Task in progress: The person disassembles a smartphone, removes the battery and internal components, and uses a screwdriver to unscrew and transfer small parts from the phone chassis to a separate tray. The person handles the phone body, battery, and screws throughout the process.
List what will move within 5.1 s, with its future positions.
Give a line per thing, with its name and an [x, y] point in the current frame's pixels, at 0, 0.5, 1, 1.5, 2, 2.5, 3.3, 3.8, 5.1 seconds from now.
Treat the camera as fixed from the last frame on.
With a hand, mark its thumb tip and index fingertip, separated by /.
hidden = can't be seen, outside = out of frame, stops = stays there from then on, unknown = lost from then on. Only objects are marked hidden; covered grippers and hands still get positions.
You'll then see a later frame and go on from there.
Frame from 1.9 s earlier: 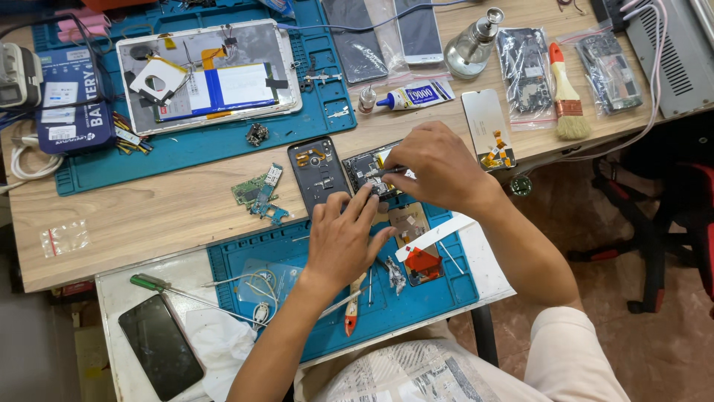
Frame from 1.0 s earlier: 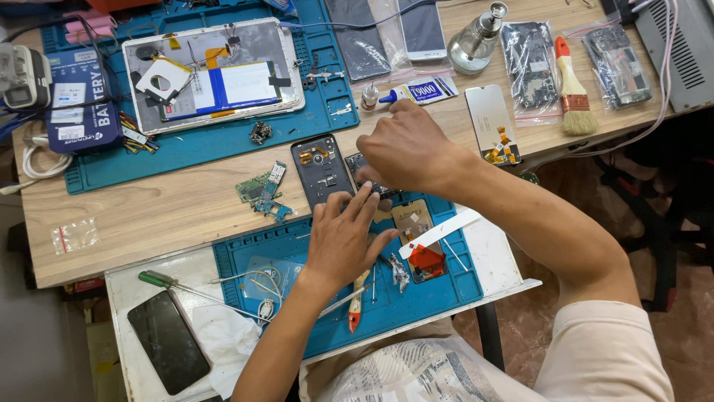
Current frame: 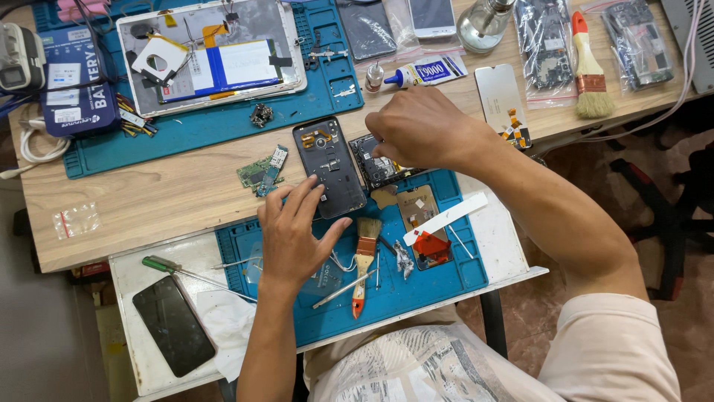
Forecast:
silver precision screwdriver with red cap: hidden [389, 188] [385, 185] [404, 196] [395, 206] [388, 200] [398, 196] [405, 196] [415, 175]
left hand: [347, 218]/[322, 189] [345, 223]/[317, 191] [318, 202]/[307, 182] [344, 191]/[352, 188] [271, 177]/[337, 156] [304, 189]/[326, 173] [333, 193]/[334, 189] [346, 191]/[344, 189] [301, 185]/[344, 170]
right hand: [379, 151]/[386, 140] [376, 191]/[372, 184] [378, 189]/[374, 182] [398, 201]/[396, 190] [388, 211]/[386, 203] [385, 205]/[382, 197] [395, 200]/[391, 188] [401, 202]/[397, 188] [411, 180]/[413, 168]

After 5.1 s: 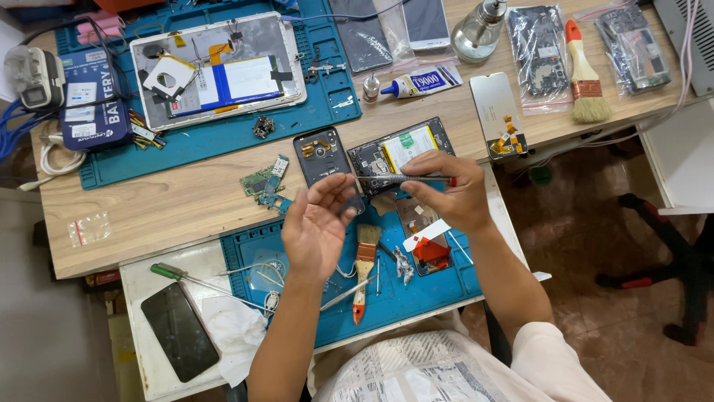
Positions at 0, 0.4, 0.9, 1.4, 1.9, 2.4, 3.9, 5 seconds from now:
silver precision screwdriver with red cap: [408, 179] [404, 169] [393, 166] hidden hidden hidden [356, 201] [378, 207]
left hand: [298, 190]/[341, 176] [391, 231]/[375, 197] [397, 231]/[375, 194] [397, 232]/[377, 195] [344, 217]/[316, 186] [348, 221]/[317, 188] [343, 225]/[311, 188] [325, 206]/[333, 201]
right hand: [404, 184]/[405, 173] [400, 173]/[398, 168] [392, 170]/[389, 164] [368, 175]/[379, 167] [365, 166]/[381, 153] [376, 168]/[360, 149] [356, 203]/[355, 201] [372, 212]/[369, 204]

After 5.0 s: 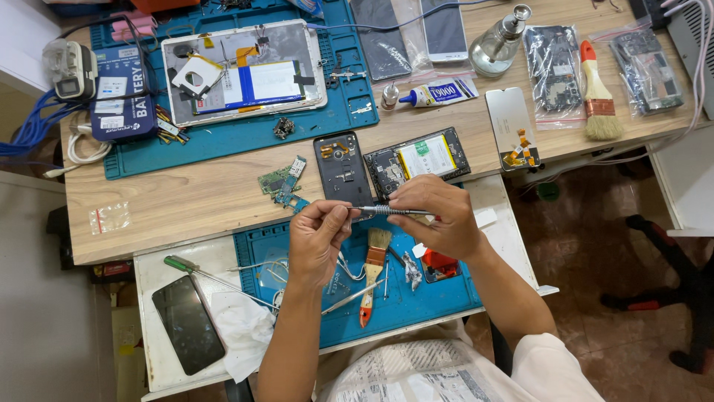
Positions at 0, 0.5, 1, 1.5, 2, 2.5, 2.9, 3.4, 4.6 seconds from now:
silver precision screwdriver with red cap: [396, 211] [404, 208] [405, 209] [406, 208] [409, 200] [427, 168] [406, 157] [399, 155] [383, 148]
left hand: [342, 208]/[350, 203] [349, 212]/[354, 206] [351, 211]/[355, 204] [352, 212]/[353, 207] [367, 216]/[365, 207] [403, 226]/[383, 197] [419, 222]/[390, 183] stops
right hand: [389, 216]/[387, 207] [398, 213]/[395, 204] [398, 213]/[397, 204] [400, 213]/[399, 203] [406, 203]/[405, 195] [419, 169]/[414, 163] [400, 161]/[398, 156] [394, 158]/[392, 155] [384, 157]/[391, 147]

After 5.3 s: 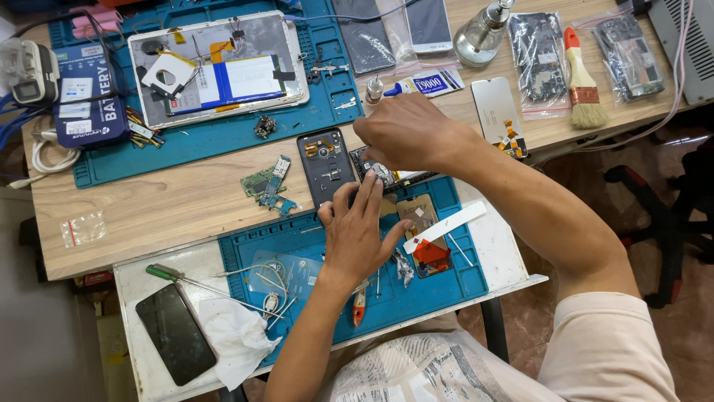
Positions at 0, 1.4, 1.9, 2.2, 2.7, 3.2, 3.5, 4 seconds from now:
silver precision screwdriver with red cap: [368, 150] [437, 174] [371, 192] [356, 188] [375, 190] [393, 195] [407, 196] [420, 196]
left hand: [410, 221]/[379, 183] [298, 188]/[306, 181] [307, 204]/[328, 194] [300, 207]/[318, 193] [303, 192]/[315, 181] [335, 192]/[339, 189] [348, 196]/[347, 190] [365, 201]/[362, 194]
right hand: [368, 154]/[376, 142] [431, 177]/[434, 171] [365, 196]/[365, 190] [349, 189]/[347, 182] [375, 193]/[373, 184] [393, 199]/[389, 188] [406, 199]/[402, 189] [416, 200]/[414, 192]

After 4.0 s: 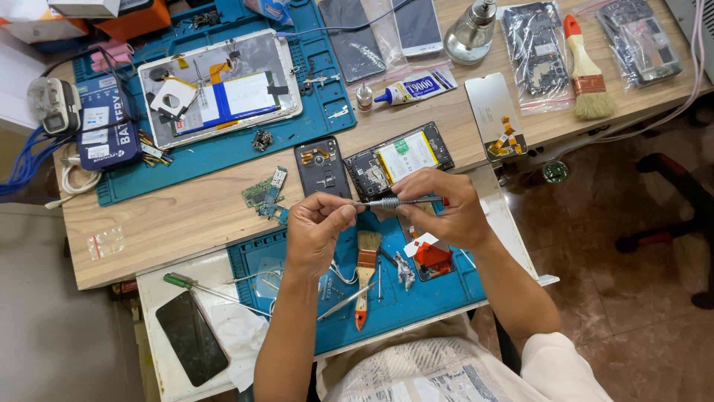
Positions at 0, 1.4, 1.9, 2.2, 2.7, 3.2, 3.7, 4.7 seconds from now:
silver precision screwdriver with red cap: [403, 201] [377, 149] [358, 151] [358, 149] [356, 146] [359, 142] [357, 194] [389, 193]
left hand: [353, 207]/[351, 201] [396, 218]/[369, 183] [397, 218]/[369, 183] [397, 218]/[369, 183] [397, 218]/[369, 182] [395, 218]/[368, 182] [293, 229]/[303, 200] [338, 191]/[341, 185]
right hand: [400, 205]/[396, 198] [373, 152]/[373, 149] [357, 154]/[349, 134] [347, 148]/[366, 138] [354, 155]/[348, 134] [359, 145]/[357, 142] [349, 198]/[345, 191] [385, 197]/[381, 189]

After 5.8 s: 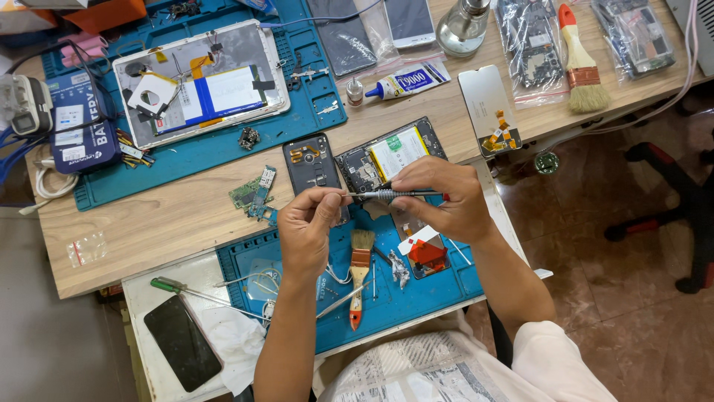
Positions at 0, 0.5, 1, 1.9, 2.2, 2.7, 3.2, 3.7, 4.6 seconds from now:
silver precision screwdriver with red cap: [399, 194] [398, 196] [398, 196] [399, 186] [397, 187] [379, 189] hidden hidden [391, 176]
left hand: [334, 195]/[343, 193] [340, 200]/[347, 198] [344, 199]/[348, 199] [342, 215]/[359, 192] [344, 215]/[360, 193] [347, 216]/[361, 192] [287, 220]/[300, 193] [287, 218]/[297, 194] [301, 193]/[303, 197]
right hand: [394, 199]/[392, 189] [394, 200]/[391, 190] [394, 200]/[392, 192] [397, 192]/[398, 184] [395, 192]/[395, 185] [378, 189]/[392, 179] [377, 187]/[388, 176] [387, 185]/[379, 173] [388, 182]/[391, 173]

